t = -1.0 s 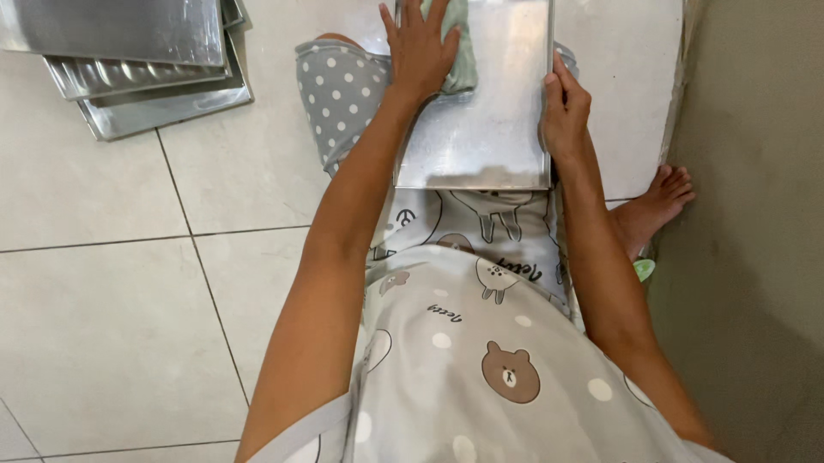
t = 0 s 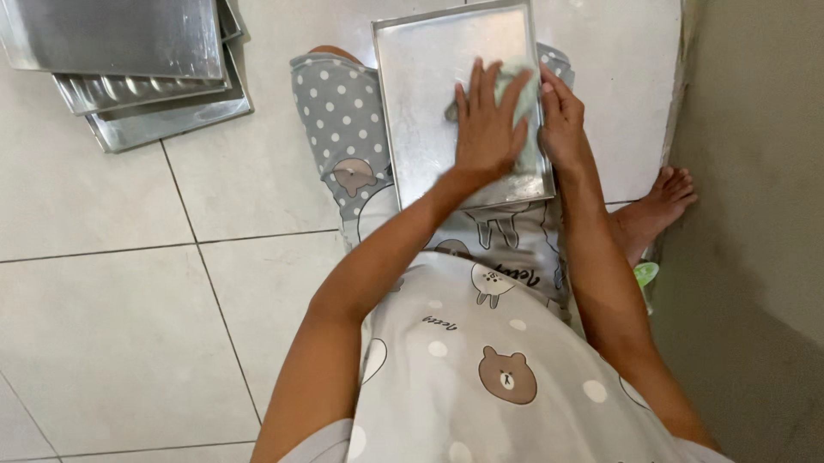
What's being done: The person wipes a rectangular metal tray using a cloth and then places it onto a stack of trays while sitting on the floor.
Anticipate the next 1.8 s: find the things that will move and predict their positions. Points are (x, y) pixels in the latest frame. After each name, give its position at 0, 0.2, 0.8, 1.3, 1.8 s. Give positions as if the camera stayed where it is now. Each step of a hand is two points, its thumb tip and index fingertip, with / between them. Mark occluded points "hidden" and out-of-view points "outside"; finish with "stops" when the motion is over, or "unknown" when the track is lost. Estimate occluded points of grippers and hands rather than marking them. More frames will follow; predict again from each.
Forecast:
pale green cloth: (512, 113) (511, 155) (508, 131) (514, 54) (521, 121)
left hand: (524, 119)/(528, 74) (525, 159)/(527, 118) (516, 136)/(526, 94) (522, 49)/(524, 7) (526, 126)/(534, 85)

